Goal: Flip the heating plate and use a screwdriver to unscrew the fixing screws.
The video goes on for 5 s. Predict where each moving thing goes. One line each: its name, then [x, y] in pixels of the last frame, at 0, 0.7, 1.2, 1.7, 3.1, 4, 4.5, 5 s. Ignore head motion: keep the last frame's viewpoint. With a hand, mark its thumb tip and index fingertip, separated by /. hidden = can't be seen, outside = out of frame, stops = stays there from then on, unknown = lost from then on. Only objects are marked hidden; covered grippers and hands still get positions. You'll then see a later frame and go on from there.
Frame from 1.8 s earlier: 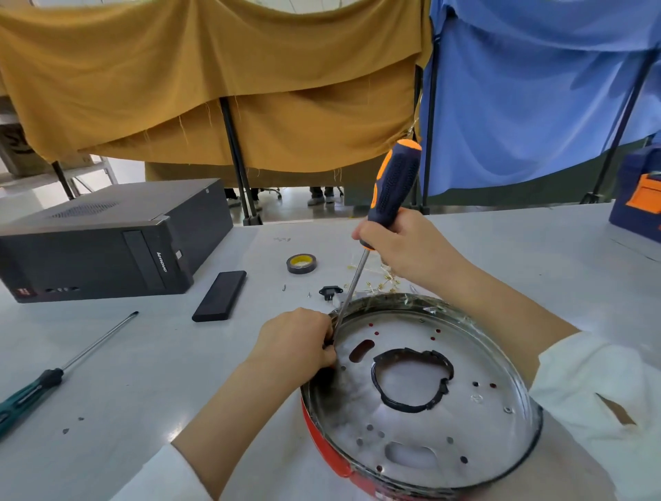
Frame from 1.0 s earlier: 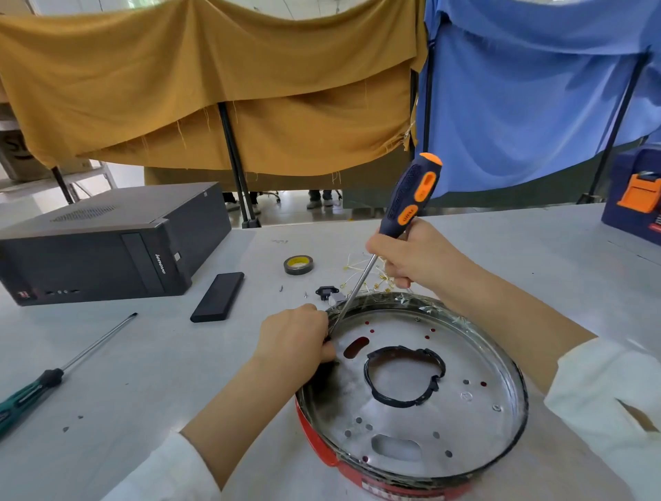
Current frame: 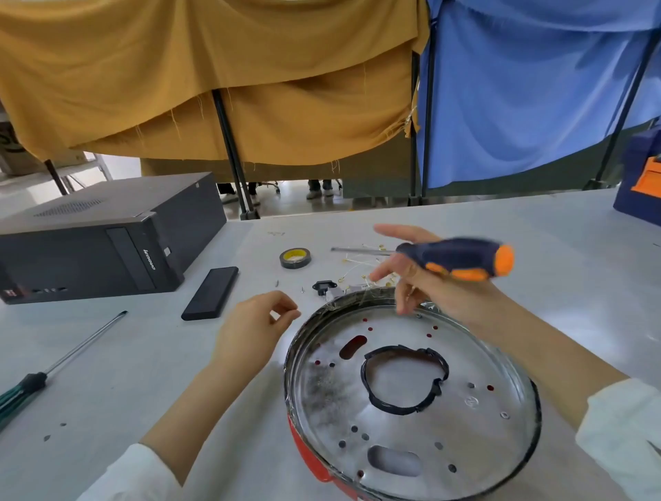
navy and orange screwdriver: [429, 256] [389, 339] [388, 340] [381, 336] [394, 308] [441, 235] [464, 230] [448, 231]
round metal heating plate with red base: [410, 395] [406, 386] [406, 389] [400, 395] [382, 417] [381, 406] stops
left hand: [297, 308]/[295, 311] [290, 288]/[293, 288] [290, 289]/[295, 289] [324, 287]/[333, 284] [314, 313]/[334, 299] [326, 316]/[322, 325] [326, 314]/[337, 298] [325, 315]/[336, 311]
right hand: [392, 254]/[372, 232] [379, 348]/[377, 337] [377, 347]/[375, 339] [376, 348]/[370, 341] [374, 327]/[366, 312] [406, 230]/[396, 255] [429, 224]/[420, 247] [412, 230]/[409, 253]

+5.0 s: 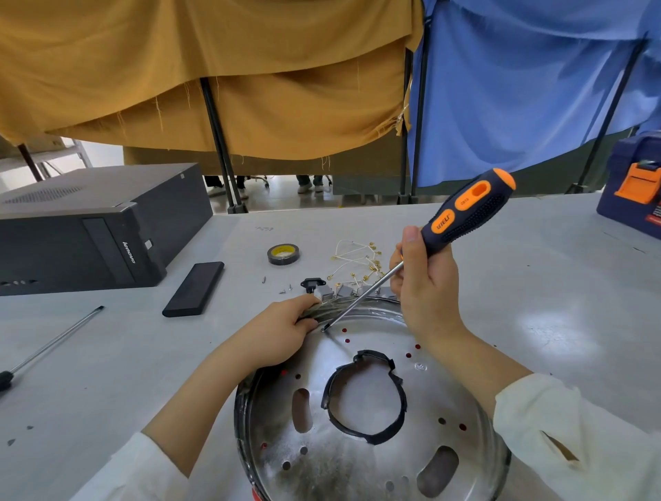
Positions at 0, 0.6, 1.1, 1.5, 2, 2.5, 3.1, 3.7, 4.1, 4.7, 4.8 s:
navy and orange screwdriver: [442, 230] [417, 232] [436, 227] [436, 227] [434, 233] [435, 232] [428, 220] [340, 189] [330, 187] [319, 188] [326, 188]
left hand: [314, 314]/[325, 310] [310, 314]/[325, 308] [314, 315]/[325, 308] [314, 314]/[326, 308] [315, 315]/[326, 307] [314, 314]/[325, 306] [314, 314]/[323, 306] [315, 315]/[325, 303] [314, 315]/[322, 305] [321, 317]/[342, 297] [321, 316]/[343, 296]
right hand: [406, 228]/[402, 252] [383, 235]/[379, 257] [403, 224]/[401, 254] [404, 224]/[400, 253] [397, 232]/[398, 263] [398, 230]/[396, 257] [388, 222]/[392, 250] [303, 196]/[337, 220] [300, 200]/[328, 211] [297, 219]/[324, 220] [303, 215]/[327, 222]

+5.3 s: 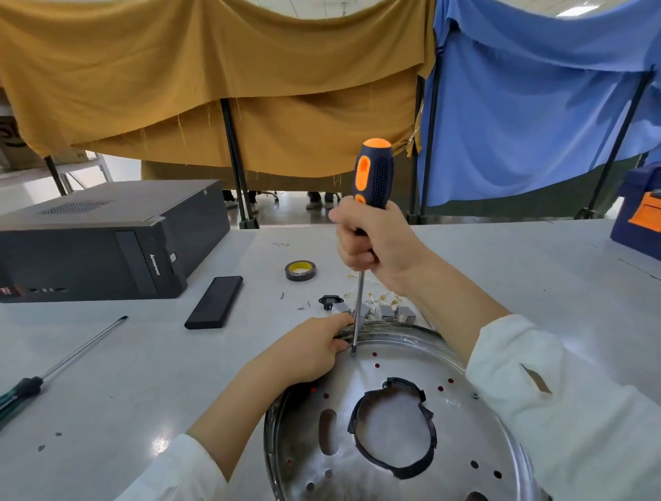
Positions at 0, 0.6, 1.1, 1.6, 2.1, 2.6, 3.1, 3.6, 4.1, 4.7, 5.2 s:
navy and orange screwdriver: [369, 209] [377, 210] [324, 214] [347, 222] [356, 216] [368, 206] [358, 219] [392, 214] [403, 209] [379, 219] [406, 210]
right hand: [332, 223]/[367, 226] [342, 191]/[361, 208] [282, 220]/[311, 230] [306, 239]/[341, 229] [319, 193]/[339, 210] [328, 206]/[362, 214] [314, 240]/[357, 240] [358, 205]/[373, 224] [363, 216]/[396, 231] [333, 244]/[375, 241] [361, 211]/[386, 222]

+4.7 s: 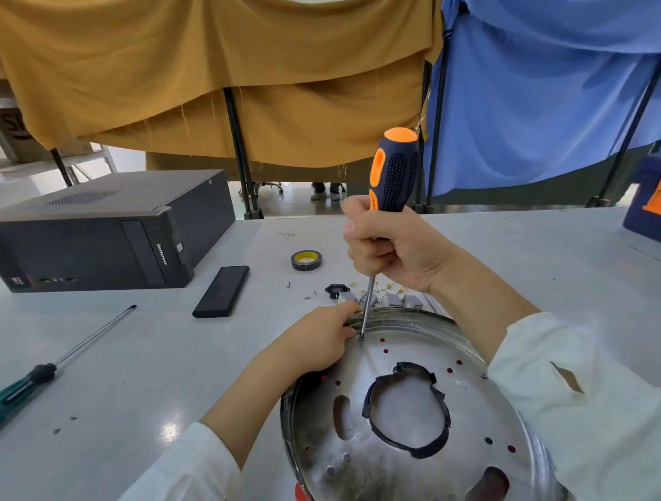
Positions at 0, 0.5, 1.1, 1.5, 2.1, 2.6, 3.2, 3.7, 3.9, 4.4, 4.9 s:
navy and orange screwdriver: [387, 205] [415, 196] [399, 194] [380, 203] [396, 194] [386, 196] [377, 204] [401, 207] [401, 208] [387, 213] [387, 210]
right hand: [340, 230]/[384, 227] [368, 197]/[394, 208] [360, 189]/[374, 200] [334, 224]/[376, 222] [358, 184]/[383, 205] [349, 191]/[365, 194] [342, 195]/[358, 193] [401, 199]/[378, 195] [415, 190]/[368, 193] [381, 209]/[377, 213] [396, 200]/[356, 213]

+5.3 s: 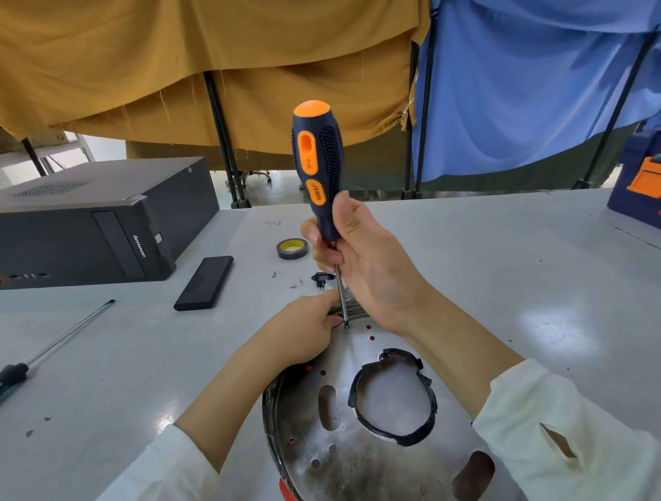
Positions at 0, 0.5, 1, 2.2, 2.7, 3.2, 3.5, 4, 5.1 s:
navy and orange screwdriver: [326, 207] [372, 188] [359, 195] [352, 193] [357, 192] [357, 189] [360, 190] [354, 190] [360, 189]
right hand: [332, 200]/[307, 205] [372, 188]/[356, 196] [374, 187]/[336, 211] [365, 197]/[340, 205] [349, 199]/[345, 195] [367, 193]/[333, 199] [350, 199]/[354, 198] [359, 192]/[336, 199] [365, 187]/[345, 196]

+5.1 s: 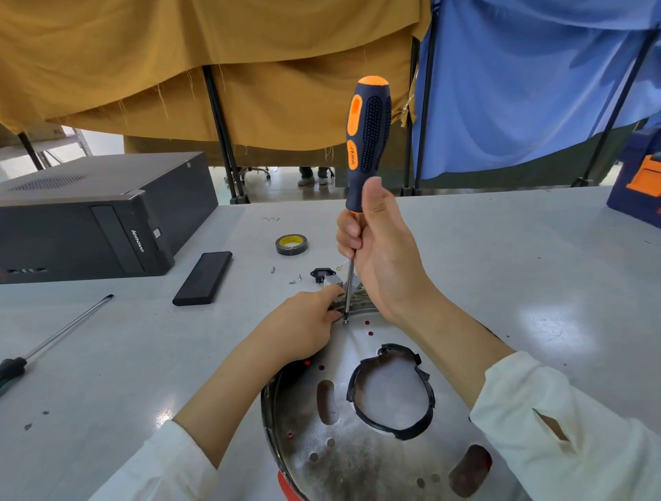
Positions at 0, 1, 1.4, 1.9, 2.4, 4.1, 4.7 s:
navy and orange screwdriver: [360, 184] [387, 180] [377, 182] [374, 182] [372, 181] [385, 269] hidden
left hand: [336, 305]/[342, 295] [344, 319]/[353, 297] [348, 311]/[346, 307] [351, 312]/[349, 306] [350, 311]/[345, 311] [347, 317]/[338, 315] [305, 283]/[303, 285]
right hand: [365, 182]/[345, 191] [380, 178]/[372, 191] [388, 186]/[346, 190] [367, 191]/[363, 196] [376, 186]/[354, 203] [362, 261]/[357, 282] unknown

